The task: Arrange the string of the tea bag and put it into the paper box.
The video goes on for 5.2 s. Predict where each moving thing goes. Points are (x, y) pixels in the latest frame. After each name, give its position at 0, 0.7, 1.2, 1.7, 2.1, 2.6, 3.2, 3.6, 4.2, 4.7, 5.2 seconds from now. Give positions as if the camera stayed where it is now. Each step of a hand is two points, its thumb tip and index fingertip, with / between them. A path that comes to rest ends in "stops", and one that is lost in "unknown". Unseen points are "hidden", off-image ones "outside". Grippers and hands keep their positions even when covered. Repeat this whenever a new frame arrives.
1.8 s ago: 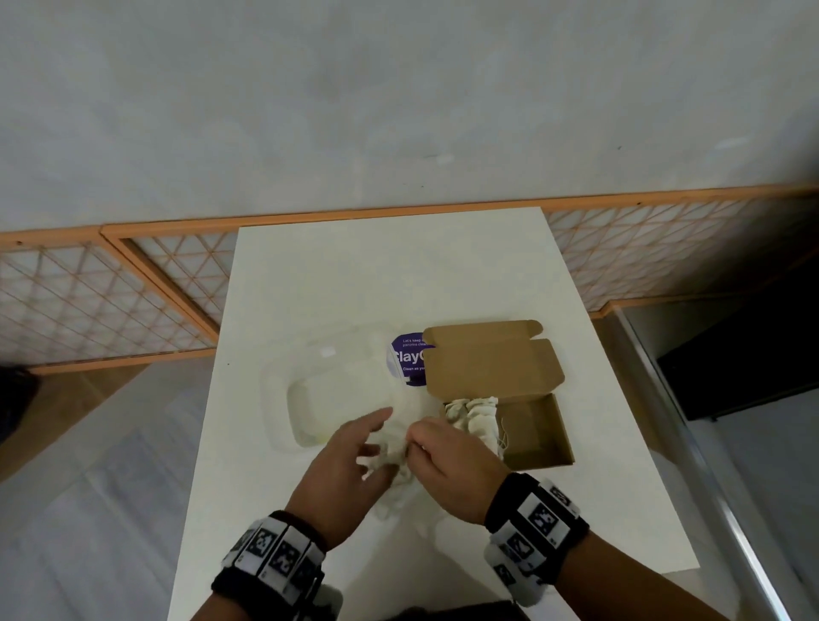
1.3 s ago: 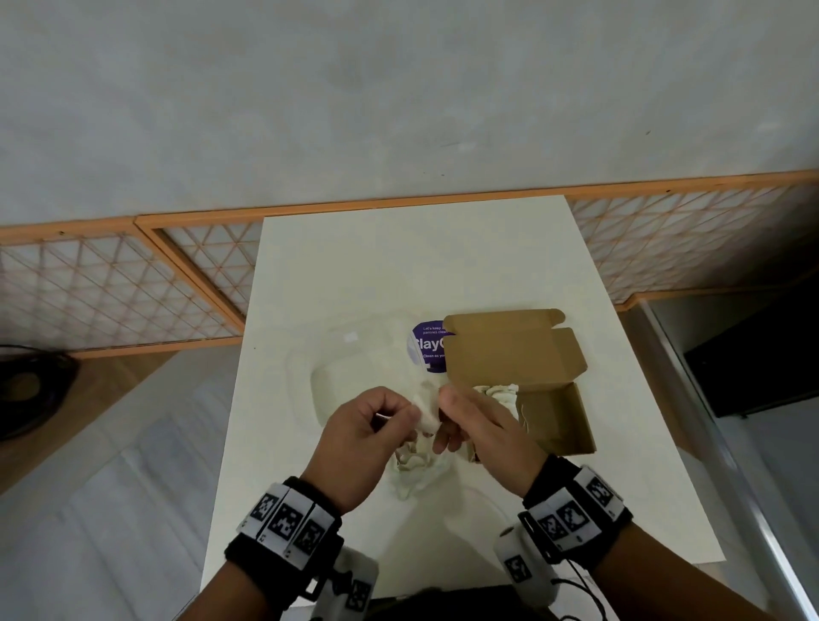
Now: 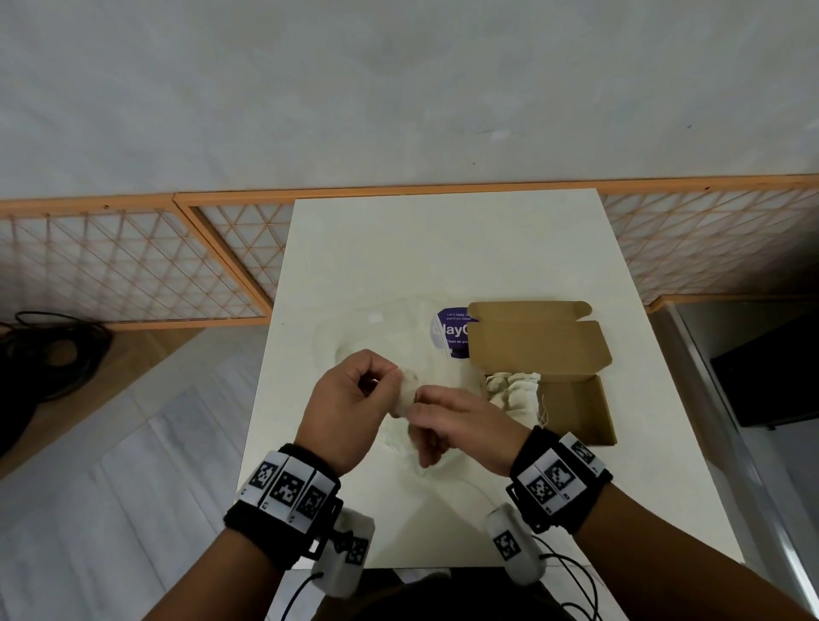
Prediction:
white tea bag with string: (406, 394) (408, 398) (383, 415) (373, 426) (379, 435) (384, 411) (418, 407) (405, 412) (429, 375) (426, 374) (390, 384)
white tea bag with string: hidden hidden hidden hidden hidden (446, 371) (472, 394) (460, 394) (435, 351) (435, 374) (396, 386)
left hand: (395, 375)/(397, 387) (397, 386)/(401, 386) (373, 396)/(377, 404) (366, 409)/(371, 417) (375, 409)/(381, 418) (408, 414)/(417, 423) (443, 413)/(458, 425) (432, 419)/(449, 422) (421, 389)/(438, 383) (416, 350)/(429, 340) (383, 360)/(395, 364)
right hand: (407, 408)/(402, 420) (411, 376)/(404, 388) (434, 410)/(417, 411) (435, 406)/(438, 408) (447, 388)/(447, 392) (475, 345)/(474, 351) (527, 279)/(519, 284) (516, 310)/(502, 292) (461, 348)/(457, 369) (452, 351)/(448, 372) (439, 369)/(439, 384)

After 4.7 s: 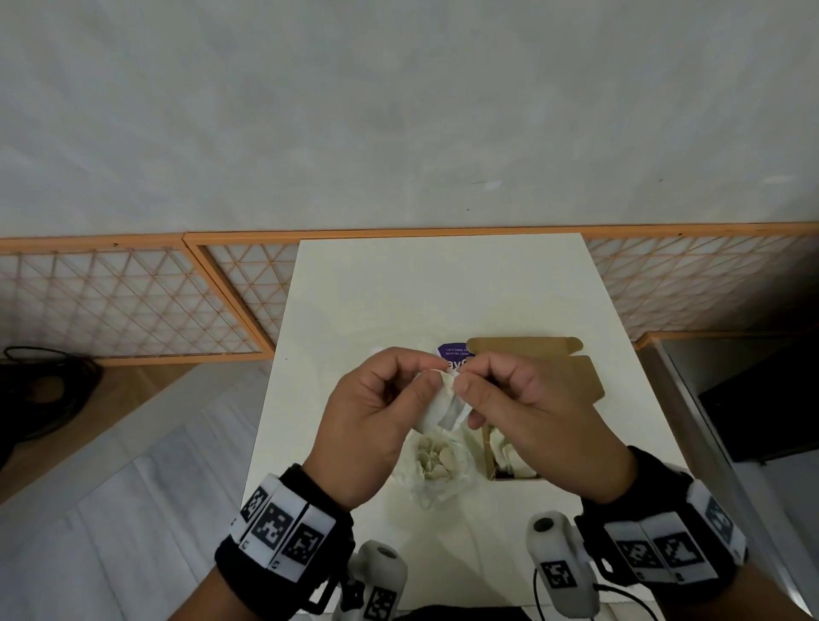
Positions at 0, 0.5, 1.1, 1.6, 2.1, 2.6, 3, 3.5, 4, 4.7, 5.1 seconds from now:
white tea bag with string: (440, 402) (403, 413) (391, 439) (387, 437) (412, 451) (406, 463) (446, 439) (464, 453) (467, 440) (438, 404) (460, 396)
white tea bag with string: (448, 402) (410, 415) (398, 440) (394, 439) hidden hidden hidden hidden hidden hidden hidden
white tea bag with string: hidden hidden hidden hidden (451, 446) (455, 444) (471, 430) (504, 431) (466, 406) (447, 403) (464, 397)
left hand: (429, 380)/(442, 371) (397, 390)/(408, 394) (374, 418)/(387, 426) (378, 415)/(388, 424) (407, 434)/(416, 445) (413, 452)/(422, 458) (469, 454)/(484, 454) (483, 454)/(496, 456) (460, 433)/(475, 432) (435, 376)/(443, 367) (443, 388)/(437, 363)
right hand: (463, 381)/(460, 400) (446, 400)/(446, 414) (432, 453)/(445, 466) (445, 422)/(454, 430) (459, 398)/(473, 414) (468, 406)/(476, 417) (518, 351)/(519, 358) (561, 318)/(561, 307) (479, 395)/(473, 412) (463, 370)/(445, 389) (474, 388)/(470, 400)

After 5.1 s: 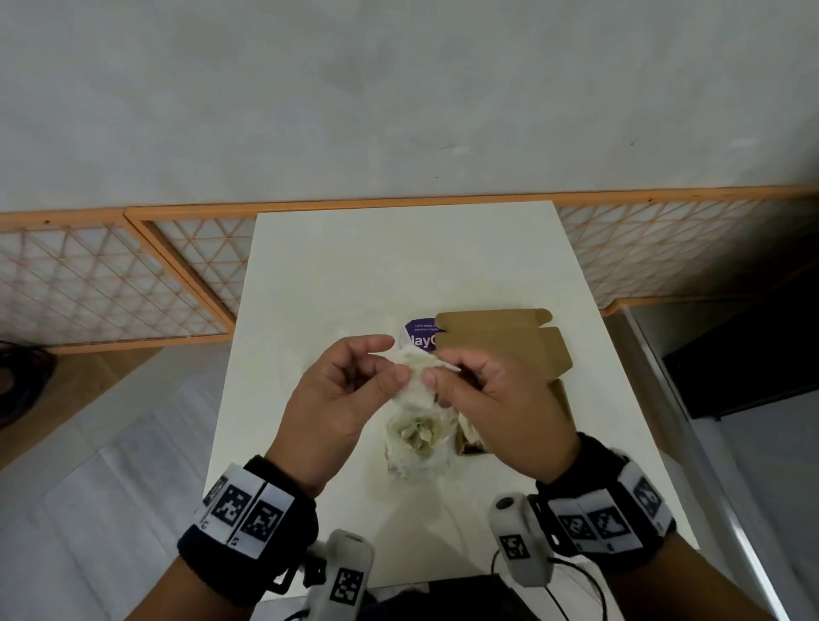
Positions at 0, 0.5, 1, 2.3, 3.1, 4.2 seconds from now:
brown cardboard box: (509, 348) (509, 348) (509, 348) (518, 360) (489, 408) (489, 408)
white tea bag with string: (416, 382) (555, 388) (511, 400) (516, 406) stops
white tea bag with string: (421, 382) (558, 389) hidden hidden hidden hidden
white tea bag with string: hidden hidden hidden hidden (417, 444) (406, 397)
left hand: (398, 374)/(393, 346) (418, 459)/(416, 439) (410, 461)/(407, 450) (407, 462)/(407, 451) (398, 478)/(396, 463) (399, 391)/(398, 396)
right hand: (430, 372)/(426, 385) (570, 381)/(563, 378) (517, 392)/(515, 396) (516, 447)/(509, 451) (425, 442)/(427, 445) (418, 392)/(420, 393)

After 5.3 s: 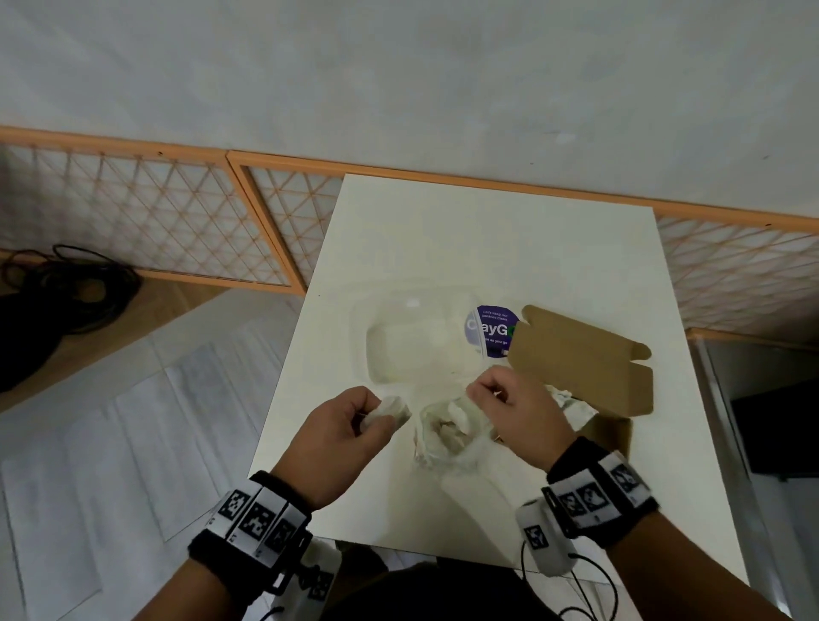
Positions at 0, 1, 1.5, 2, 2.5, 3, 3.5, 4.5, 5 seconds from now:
white tea bag with string: (388, 414) (546, 408) (546, 415) (518, 411) (507, 411) (490, 399) (425, 391) (425, 402) (491, 419)
white tea bag with string: (459, 416) (577, 396) (568, 403) (535, 400) (522, 370) (496, 395) hidden hidden hidden
white tea bag with string: hidden hidden hidden hidden hidden hidden hidden (484, 382) (513, 383)
left hand: (402, 411)/(373, 432) (543, 390)/(558, 400) (548, 400)/(545, 389) (515, 395)/(529, 384) (508, 402)/(512, 393) (491, 384)/(497, 350) (422, 377)/(428, 382) (420, 386)/(426, 390) (485, 410)/(489, 406)
right hand: (470, 389)/(478, 405) (648, 303)/(613, 300) (624, 302)/(590, 301) (568, 348)/(563, 331) (541, 368)/(538, 390) (502, 394)/(502, 400) (473, 407)/(476, 420) (501, 378)/(496, 401) (523, 380)/(520, 409)

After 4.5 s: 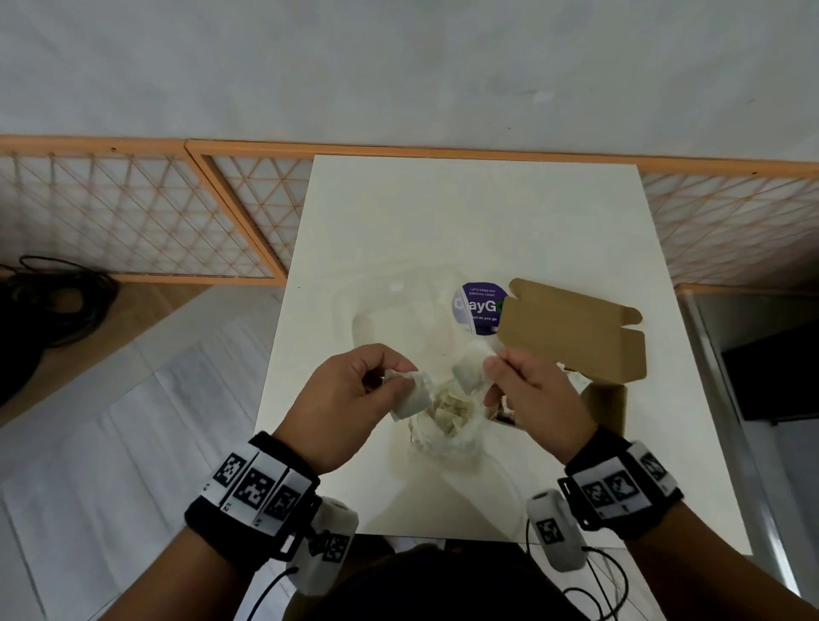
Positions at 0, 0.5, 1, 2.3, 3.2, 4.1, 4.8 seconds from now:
white tea bag with string: (411, 394) (479, 409) (467, 397) (409, 415) (426, 417) (492, 422) (479, 424)
white tea bag with string: (472, 366) (500, 368) (480, 386) hidden hidden hidden hidden
left hand: (404, 378)/(411, 383) (473, 400)/(476, 396) (465, 379)/(476, 357) (400, 396)/(408, 401) (419, 400)/(431, 405) (487, 404)/(495, 400) (475, 405)/(494, 405)
right hand: (489, 361)/(486, 384) (511, 363)/(509, 394) (493, 367)/(496, 394) (447, 405)/(448, 403) (485, 357)/(482, 363) (533, 305)/(534, 297) (501, 371)/(497, 394)

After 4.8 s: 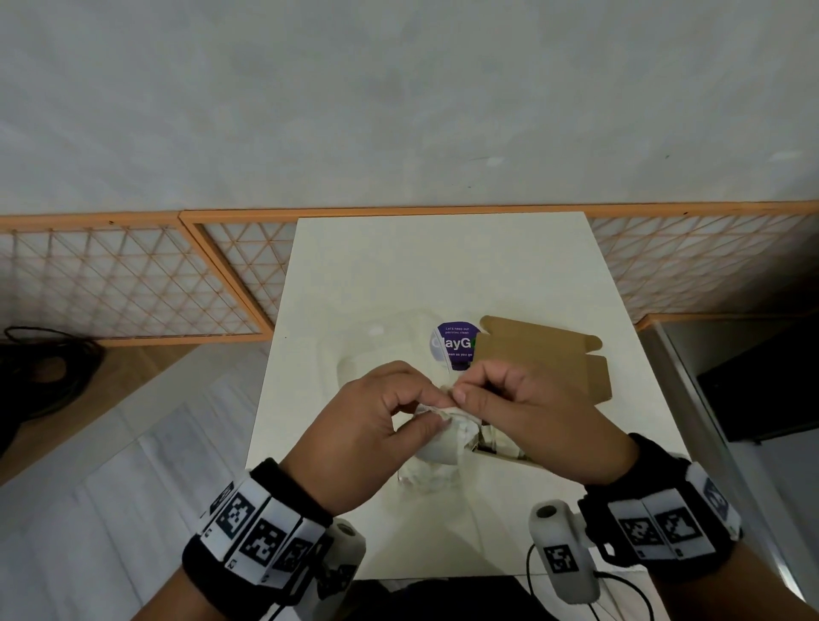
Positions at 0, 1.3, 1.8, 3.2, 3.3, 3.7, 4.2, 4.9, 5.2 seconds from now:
white tea bag with string: (444, 435) (549, 446) (539, 426) (536, 423) (536, 423) (536, 423) (536, 423) (536, 423) hidden
white tea bag with string: hidden hidden hidden hidden hidden (423, 411) (399, 399) (377, 425) (406, 427)
white tea bag with string: hidden hidden hidden hidden hidden hidden hidden (429, 437) (450, 405)
left hand: (440, 419)/(454, 415) (408, 464)/(405, 448) (408, 462)/(408, 452) (425, 473)/(412, 449) (425, 473)/(408, 451) (426, 447)/(408, 419) (399, 391)/(402, 401) (376, 412)/(379, 422) (409, 426)/(405, 434)
right hand: (460, 387)/(458, 408) (556, 448)/(570, 451) (542, 429)/(561, 428) (425, 414)/(438, 417) (431, 413)/(441, 415) (431, 402)/(441, 404) (431, 418)/(430, 420) (428, 437)/(438, 435) (446, 416)/(458, 420)

